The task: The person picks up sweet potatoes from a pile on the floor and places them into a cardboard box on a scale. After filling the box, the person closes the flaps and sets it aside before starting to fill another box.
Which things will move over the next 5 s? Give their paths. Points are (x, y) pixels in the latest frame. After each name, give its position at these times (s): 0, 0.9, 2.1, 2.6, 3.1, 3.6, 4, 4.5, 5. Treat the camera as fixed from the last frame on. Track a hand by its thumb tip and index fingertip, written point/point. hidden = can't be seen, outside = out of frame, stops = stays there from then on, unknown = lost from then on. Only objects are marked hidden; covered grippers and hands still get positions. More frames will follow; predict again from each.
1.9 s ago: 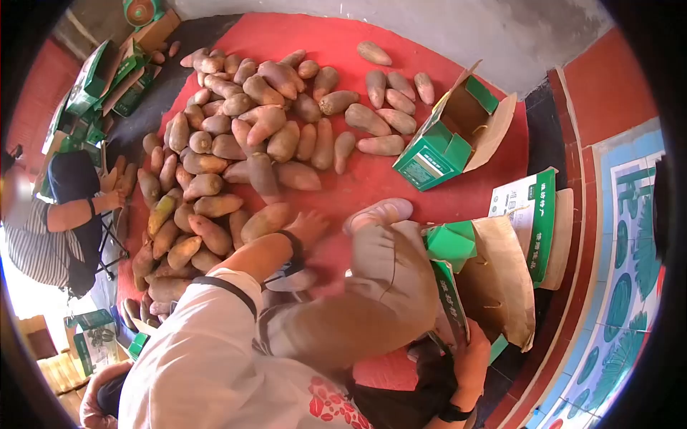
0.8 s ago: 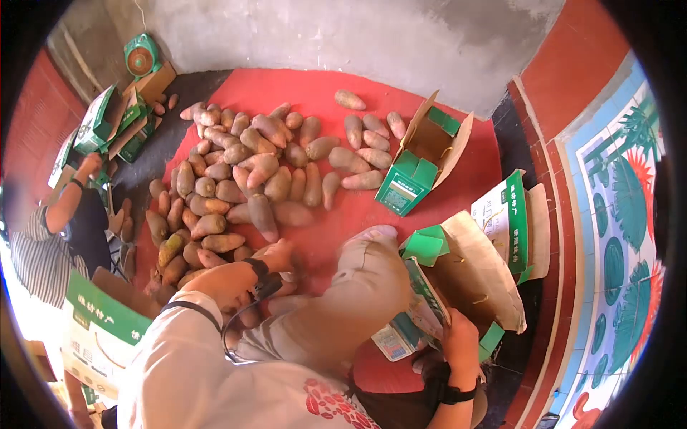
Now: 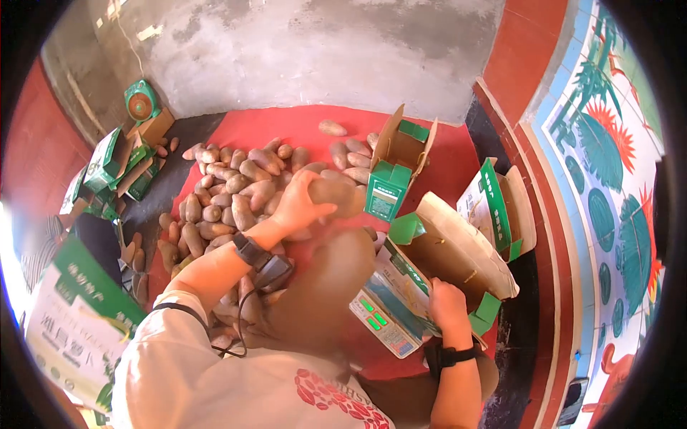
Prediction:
brown sweet potato: (337, 196) (432, 260) hidden hidden hidden hidden hidden hidden hidden
left hand: (332, 207)/(320, 178) (424, 271)/(436, 245) (277, 247)/(274, 241) (238, 278)/(233, 277) (238, 296)/(235, 282) (238, 295)/(234, 280) (229, 285)/(214, 265) (234, 291)/(205, 268) (244, 280)/(233, 268)
right hand: (434, 291)/(433, 289) (421, 301)/(423, 293) (427, 295)/(426, 284) (425, 289)/(427, 280) stops

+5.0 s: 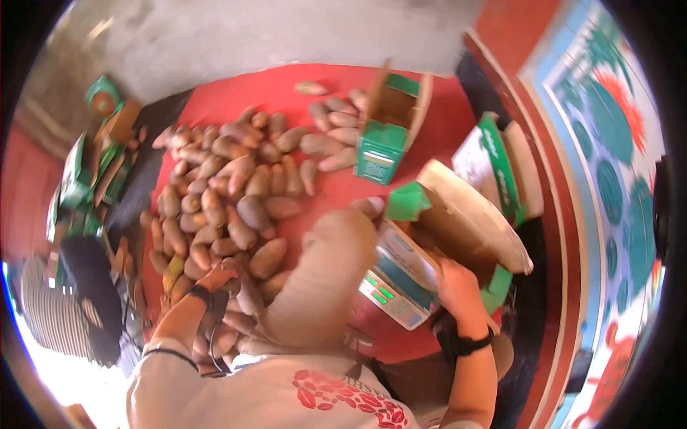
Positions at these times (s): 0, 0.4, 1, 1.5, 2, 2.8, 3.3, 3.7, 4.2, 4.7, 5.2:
long reddish sweet potato: (229, 279) (279, 216) (435, 237) (466, 267) (464, 275) hidden hidden hidden hidden hidden hidden
left hand: (236, 274)/(223, 260) (267, 212)/(266, 196) (429, 227)/(428, 206) (475, 261)/(468, 248) (472, 271)/(465, 259) (329, 188)/(333, 178) (255, 279)/(255, 265) (244, 286)/(239, 267) (240, 293)/(233, 280) (243, 289)/(232, 278) (252, 269)/(247, 251)
right hand: (438, 275)/(438, 265) (430, 285)/(432, 276) (422, 288)/(421, 284) (409, 281)/(413, 269) (418, 287)/(422, 278) (427, 283)/(429, 275) (433, 277)/(434, 268) (438, 277)/(437, 269) (438, 278)/(435, 265) (434, 279)/(435, 268) (424, 284)/(432, 269)

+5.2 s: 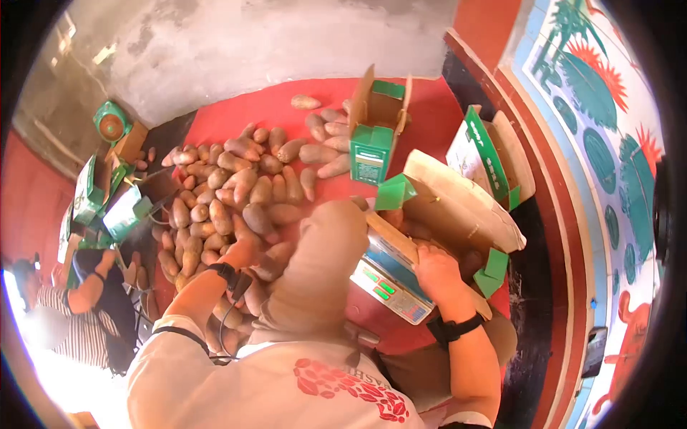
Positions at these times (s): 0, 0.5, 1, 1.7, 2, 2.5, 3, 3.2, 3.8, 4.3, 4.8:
long reddish sweet potato: hidden hidden hidden (253, 239) (290, 162) (434, 228) hidden hidden hidden hidden hidden
left hand: (256, 268)/(251, 252) (259, 267)/(259, 252) (254, 270)/(257, 252) (255, 246)/(247, 228) (272, 181)/(265, 154) (422, 230)/(434, 202) (406, 196)/(414, 189) (345, 165)/(352, 161) (264, 246)/(265, 240) (248, 293)/(250, 280) (254, 298)/(255, 285)
right hand: (414, 267)/(420, 252) (445, 254)/(455, 244) (440, 261)/(449, 256) (438, 267)/(443, 256) (441, 268)/(443, 264) (444, 265)/(442, 262) (437, 266)/(439, 261) (440, 263)/(442, 258) (436, 258)/(440, 250) stops

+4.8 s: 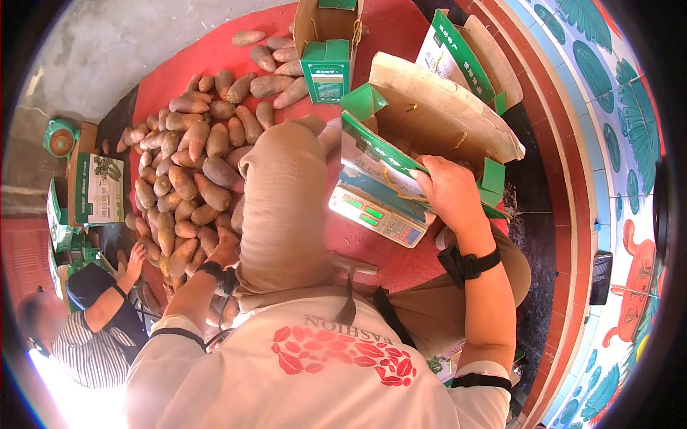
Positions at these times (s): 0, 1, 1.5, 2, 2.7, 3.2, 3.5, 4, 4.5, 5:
yellowish-brown sweet potato: hidden hidden hidden hidden hidden (183, 210) (183, 210) (183, 213) (207, 198) (251, 92)
left hand: (239, 256)/(236, 242) (244, 260)/(243, 248) (247, 261)/(247, 250) (254, 264)/(256, 253) (217, 251)/(212, 236) (201, 231)/(198, 227) (201, 236)/(188, 225) (191, 231)/(183, 223) (195, 199)/(196, 192) (226, 102)/(229, 80)
right hand: (421, 174)/(423, 166) (417, 174)/(423, 165) (416, 173)/(422, 162) (416, 173)/(423, 163) (417, 168)/(420, 157) (420, 165)/(422, 154) (421, 161)/(423, 149) (423, 161)/(426, 149) (417, 169)/(426, 160) (420, 179)/(426, 170)

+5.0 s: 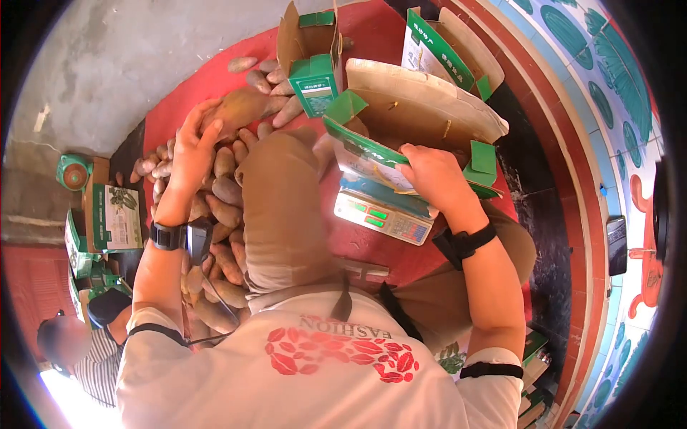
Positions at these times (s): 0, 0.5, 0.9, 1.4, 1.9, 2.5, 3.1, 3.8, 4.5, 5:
green and white cardboard box: (413, 134) (416, 134) (414, 132) (411, 135) (415, 136) (409, 129) (400, 138) stops
yellowish-brown sweet potato: (237, 110) (372, 98) (417, 134) hidden hidden hidden hidden hidden hidden hidden
left hand: (218, 121)/(219, 103) (356, 98)/(360, 81) (322, 115)/(325, 89) (305, 116)/(304, 93) (335, 133)/(333, 116) (329, 140)/(338, 116) (339, 137)/(347, 126) (344, 133)/(346, 128) stops
right hand: (401, 167)/(407, 158) (430, 150)/(437, 146) (434, 143)/(441, 141) (427, 139)/(432, 136) (487, 155)/(494, 148) (467, 107)/(475, 92) (467, 126)/(471, 125) (461, 133)/(464, 133) (460, 160)/(462, 132) (458, 159)/(461, 130)

